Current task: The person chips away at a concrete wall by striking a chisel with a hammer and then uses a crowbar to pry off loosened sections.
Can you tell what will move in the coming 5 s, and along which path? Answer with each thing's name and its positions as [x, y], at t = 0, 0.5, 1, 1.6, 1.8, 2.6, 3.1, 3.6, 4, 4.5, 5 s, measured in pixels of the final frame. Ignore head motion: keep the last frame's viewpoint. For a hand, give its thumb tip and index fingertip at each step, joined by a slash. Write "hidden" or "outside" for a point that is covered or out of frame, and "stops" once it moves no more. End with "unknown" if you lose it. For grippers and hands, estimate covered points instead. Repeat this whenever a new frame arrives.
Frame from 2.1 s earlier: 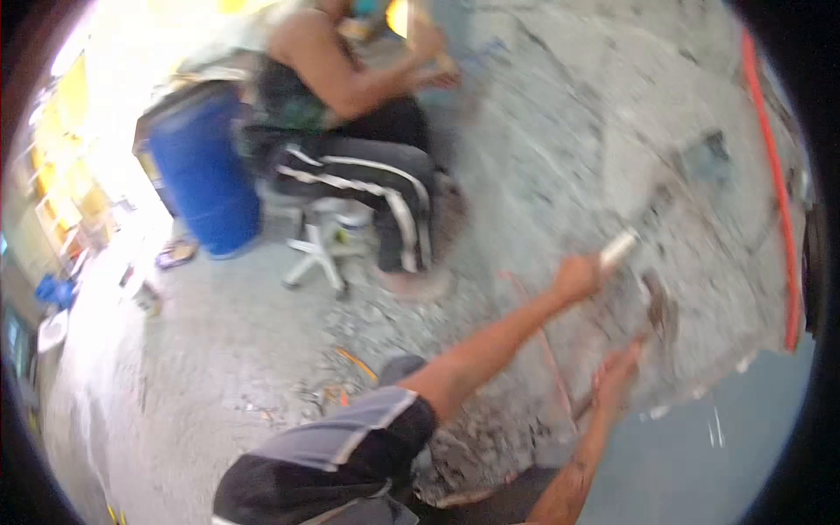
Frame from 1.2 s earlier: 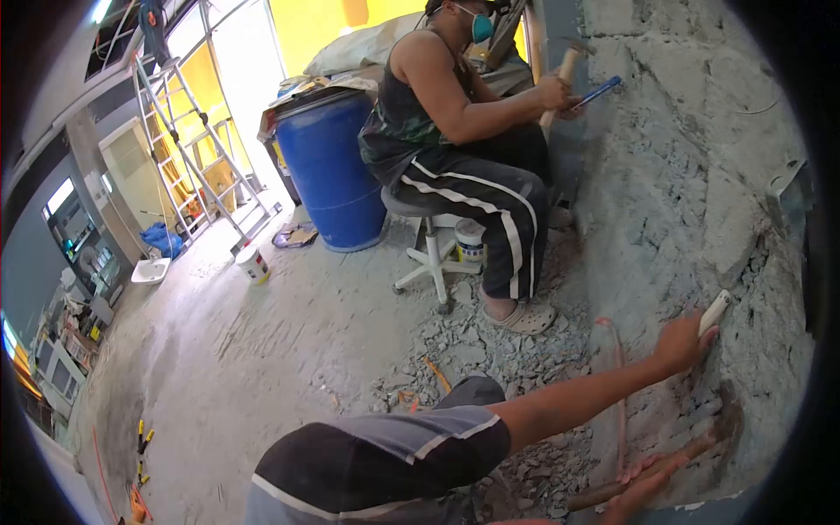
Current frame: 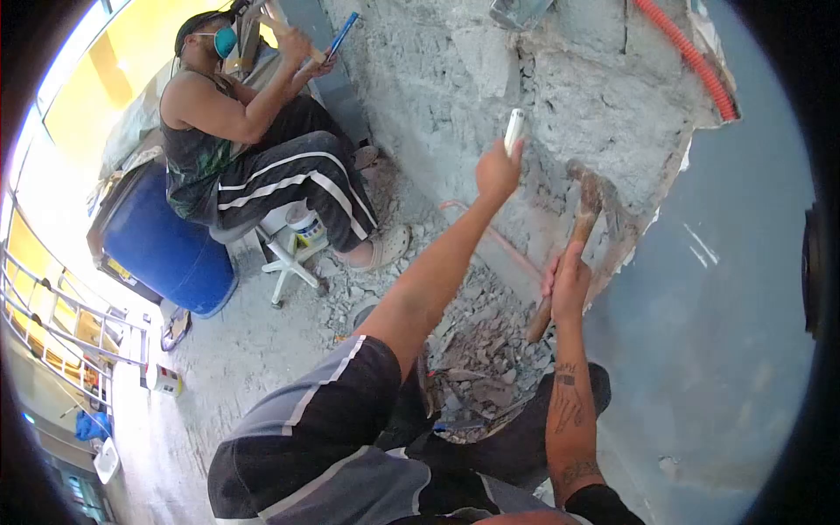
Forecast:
claw hammer with wooden handle: [575, 245] [566, 236] [555, 235] [469, 273] [462, 286] [482, 297] stops
chisel with white holder: [512, 134] [507, 134] [474, 227] hidden hidden hidden hidden hidden hidden hidden hidden
left hand: [520, 139]/[503, 148] [517, 138]/[503, 144] [469, 243]/[457, 235] [483, 313]/[486, 302] [482, 321]/[489, 309] [480, 336]/[484, 328] stops
right hand: [580, 241]/[555, 268] [547, 223]/[546, 255] [539, 218]/[538, 245] [463, 275]/[482, 286] [462, 288]/[476, 286] [479, 296]/[485, 291] [482, 298]/[486, 292] stops

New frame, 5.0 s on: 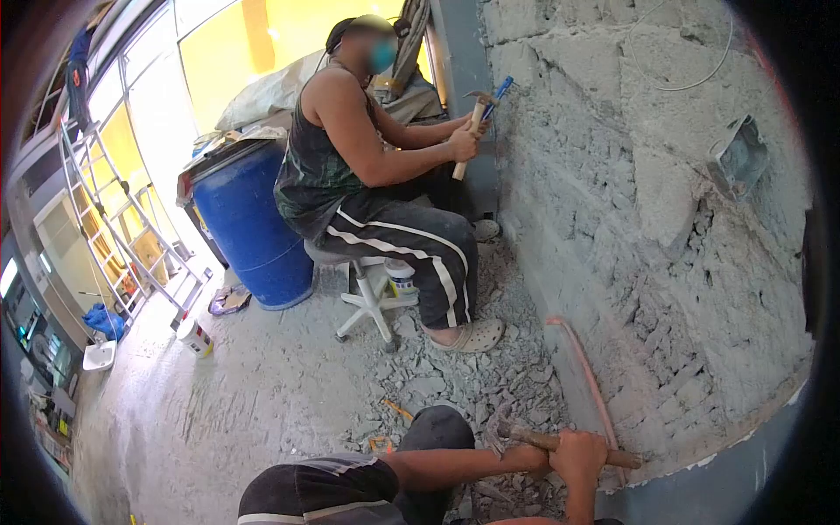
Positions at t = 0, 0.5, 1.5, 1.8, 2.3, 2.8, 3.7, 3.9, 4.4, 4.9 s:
claw hammer with wooden handle: [558, 445] [557, 445] [560, 446] [561, 446] [558, 445] [594, 466] [603, 477] [607, 474] [604, 480] [602, 470]
chisel with white holder: hidden hidden hidden hidden hidden [474, 382] [443, 396] [482, 370] hidden hidden
left hand: [531, 469]/[536, 464] [528, 478]/[539, 465] [528, 476]/[538, 467] [532, 477]/[543, 467] [535, 465]/[541, 457] [473, 397]/[467, 391] [444, 402]/[436, 394] [477, 386]/[467, 378] [499, 440]/[507, 427] [496, 441]/[500, 431]
right hand: [555, 451]/[565, 444] [558, 447]/[564, 442] [559, 448]/[566, 443] [559, 449]/[566, 443] [555, 446]/[565, 443] [600, 462]/[610, 464] [595, 468]/[609, 477] [600, 464]/[618, 472] [602, 460]/[612, 456] [603, 459]/[606, 457]

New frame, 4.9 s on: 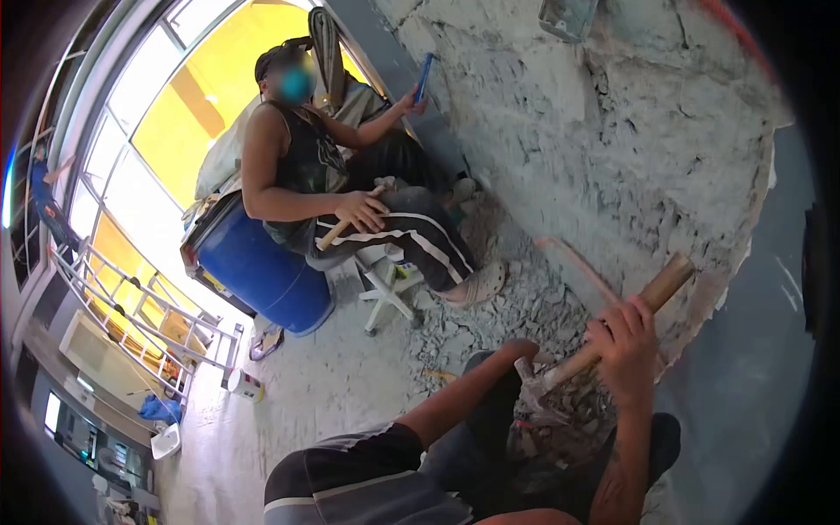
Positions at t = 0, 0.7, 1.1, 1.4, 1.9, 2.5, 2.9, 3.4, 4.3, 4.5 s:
claw hammer with wooden handle: [604, 341] [603, 342] [603, 340] [603, 340] [604, 339] [604, 338] [605, 337] [592, 325] [621, 303] [632, 270]
chisel with white holder: hidden hidden hidden hidden hidden hidden hidden hidden [528, 296] [546, 228]
left hand: [528, 366]/[530, 357] [529, 368]/[529, 356] [528, 364]/[529, 356] [527, 357]/[529, 356] [528, 356]/[529, 356] [525, 360]/[529, 357] [523, 362]/[527, 357] [536, 362]/[536, 353] [523, 312]/[516, 309] [543, 253]/[532, 245]
right hand: [601, 330]/[601, 325] [602, 331]/[601, 333] [599, 332]/[602, 332] [598, 333]/[602, 333] [603, 330]/[604, 331] [598, 331]/[602, 333] [602, 332]/[604, 332] [603, 319]/[616, 317] [617, 309]/[612, 297] [630, 278]/[618, 276]

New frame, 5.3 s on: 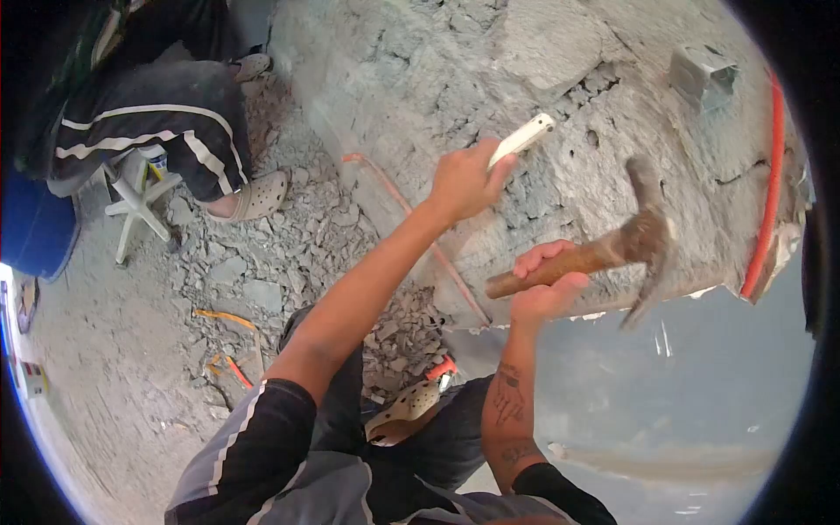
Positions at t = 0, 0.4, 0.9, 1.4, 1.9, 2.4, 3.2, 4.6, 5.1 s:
claw hammer with wooden handle: [591, 257] [550, 198] [547, 189] [575, 198] [646, 224] [575, 226] [564, 232] [560, 224] [591, 244]
chisel with white holder: [520, 140] [519, 135] [510, 129] [508, 125] [527, 130] [524, 141] [519, 142] [512, 141] [513, 139]
left hand: [511, 157]/[496, 151] [512, 150]/[500, 151] [511, 144]/[497, 153] [509, 136]/[496, 145] [524, 137]/[509, 143] [516, 155]/[498, 157] [511, 157]/[493, 164] stops
right hand: [588, 281]/[551, 244] [564, 210]/[537, 203] [561, 180]/[520, 204] [589, 178]/[554, 210] [651, 232]/[611, 224] [575, 224]/[543, 220] [562, 223]/[530, 220] [565, 216]/[538, 237] [580, 225]/[544, 236]

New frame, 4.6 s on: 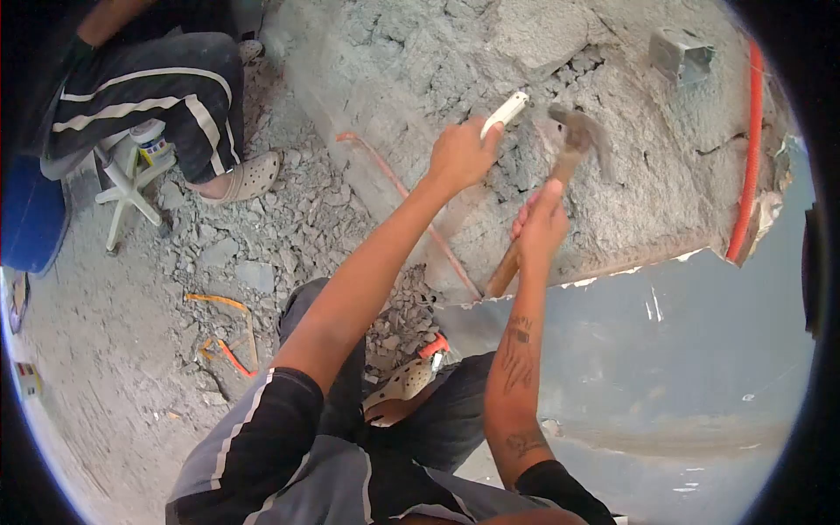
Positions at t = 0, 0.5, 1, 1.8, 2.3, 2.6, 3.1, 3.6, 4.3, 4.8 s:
claw hammer with wooden handle: [551, 190] [581, 208] [543, 179] [548, 159] [569, 149] [636, 124] [572, 126] [560, 120] [600, 134] [609, 128]
chisel with white holder: [504, 114] [504, 113] [506, 110] [502, 100] [499, 80] [502, 83] [493, 85] [492, 99] [508, 84] [503, 86]
left hand: [500, 125]/[481, 132] [500, 124]/[482, 133] [504, 121]/[486, 132] [499, 103]/[493, 131] [502, 92]/[482, 98] [501, 88]/[481, 98] [494, 93]/[474, 99] [490, 109]/[469, 115] [507, 95]/[483, 98] [503, 95]/[481, 101]
right hand: [556, 182]/[530, 202] [570, 190]/[536, 202] [534, 164]/[525, 189] [562, 149]/[544, 169] [570, 144]/[559, 168] [630, 108]/[618, 125] [570, 130]/[573, 151] [554, 122]/[561, 138] [596, 141]/[592, 170] [608, 122]/[603, 135]

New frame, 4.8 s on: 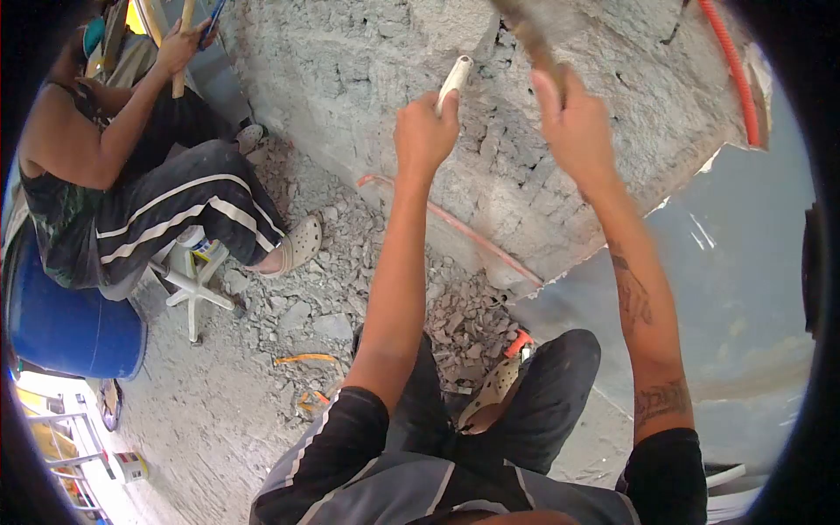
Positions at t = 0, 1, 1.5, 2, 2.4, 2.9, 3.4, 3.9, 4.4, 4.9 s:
claw hammer with wooden handle: [551, 72] [554, 84] [579, 69] [640, 60] [585, 67] [613, 42] [574, 47] [587, 86] [585, 100] [536, 80]
chisel with white holder: [453, 83] [447, 80] [453, 85] [454, 87] [454, 94] [454, 94] [454, 94] [438, 94] [458, 93] [455, 97]
left hand: [454, 91]/[444, 105] [449, 93]/[435, 101] [455, 94]/[444, 102] [458, 98]/[444, 103] [457, 103]/[443, 111] [457, 104]/[442, 110] [457, 105]/[441, 110] [443, 105]/[428, 112] [462, 105]/[452, 104] [457, 110]/[447, 109]
right hand: [540, 68]/[554, 81] [541, 70]/[558, 95] [555, 54]/[569, 81] [596, 28]/[593, 50] [534, 48]/[556, 74] [560, 2]/[568, 11] [536, 28]/[547, 53] [555, 59]/[569, 99] [589, 98]/[570, 135] [520, 78]/[541, 103]

